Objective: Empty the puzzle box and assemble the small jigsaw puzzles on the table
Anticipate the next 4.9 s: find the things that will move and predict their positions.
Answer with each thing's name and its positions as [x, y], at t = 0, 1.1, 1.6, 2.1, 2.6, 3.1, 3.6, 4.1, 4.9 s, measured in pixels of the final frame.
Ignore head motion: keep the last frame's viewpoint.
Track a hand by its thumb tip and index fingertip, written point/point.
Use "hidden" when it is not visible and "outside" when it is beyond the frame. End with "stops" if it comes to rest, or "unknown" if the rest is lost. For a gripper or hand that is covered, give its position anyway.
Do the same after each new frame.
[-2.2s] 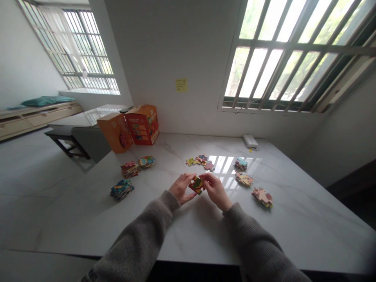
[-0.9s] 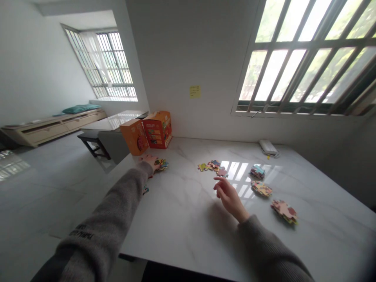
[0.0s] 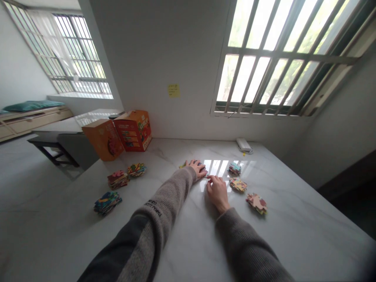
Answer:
mauve pink puzzle piece: hidden [190, 193] [190, 187] [181, 190] [184, 188] [192, 183] [236, 164] [234, 167] [233, 169]
yellow and teal puzzle piece: hidden hidden hidden hidden hidden [189, 191] [189, 191] [189, 191] [196, 182]
lime green puzzle piece: [183, 165] hidden [163, 184] stops
left hand: [206, 173]/[205, 166] [178, 187]/[178, 182] [185, 188]/[186, 184] [183, 182]/[180, 180] [181, 181]/[182, 180] [186, 186]/[184, 181] [183, 184]/[183, 183] [179, 182]/[180, 182] [182, 188]/[183, 183]
right hand: [209, 183]/[206, 179] [194, 197]/[194, 190] [193, 194]/[192, 179] [189, 197]/[185, 196] [190, 196]/[190, 189] [194, 189]/[196, 180] [235, 165]/[239, 164] [234, 168]/[238, 168] [198, 189]/[197, 178]

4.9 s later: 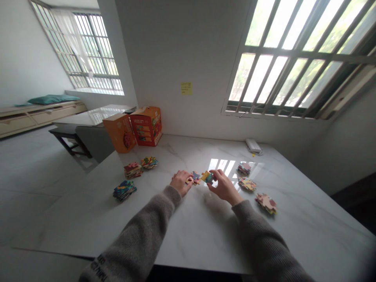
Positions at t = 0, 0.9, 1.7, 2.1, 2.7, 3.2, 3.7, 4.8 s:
yellow and teal puzzle piece: [207, 177] [199, 180] [244, 183] [245, 182] stops
lime green puzzle piece: [176, 177] [176, 177] [179, 177] [180, 177] [182, 177] [178, 177] [191, 171] [210, 187]
left hand: [193, 183]/[194, 178] [198, 189]/[195, 174] [191, 184]/[194, 177] [185, 179]/[183, 172] [179, 182]/[181, 174] [178, 182]/[175, 175] [187, 174]/[183, 172] [193, 185]/[195, 176]
right hand: [209, 185]/[207, 174] [205, 182]/[205, 178] [247, 188]/[247, 185] [244, 185]/[242, 181] [194, 182]/[194, 178] [197, 185]/[196, 179] [196, 181]/[196, 170] [215, 193]/[214, 185]

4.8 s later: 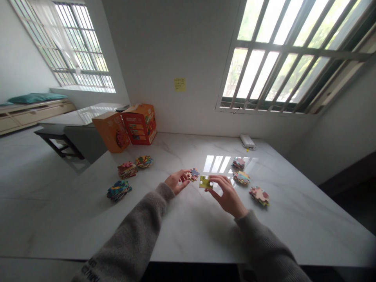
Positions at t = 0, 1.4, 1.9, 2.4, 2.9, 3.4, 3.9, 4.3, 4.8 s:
lime green puzzle piece: [205, 183] [260, 194] stops
left hand: [188, 182]/[191, 172] [187, 180]/[185, 173] [186, 178]/[188, 174] [187, 176]/[188, 170] [187, 174]/[187, 168] [189, 179]/[188, 166] [192, 184]/[187, 169] [189, 180]/[187, 168] [190, 183]/[189, 169]
right hand: [211, 189]/[209, 181] [193, 180]/[190, 175] [200, 173]/[198, 166] [200, 173]/[202, 173] [195, 176]/[196, 181] [198, 175]/[198, 178] [199, 175]/[197, 172] [200, 178]/[199, 167] [198, 183]/[197, 168]

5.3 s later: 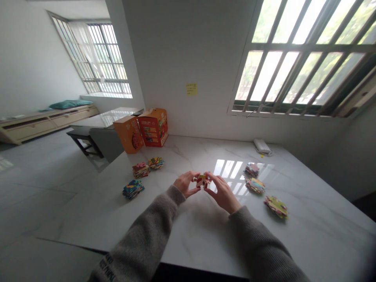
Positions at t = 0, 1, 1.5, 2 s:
tan spotted puzzle piece: [202, 180] [145, 166] [138, 167] hidden
left hand: [200, 188]/[200, 175] [149, 170]/[144, 162] [139, 171]/[135, 164] [158, 169]/[159, 163]

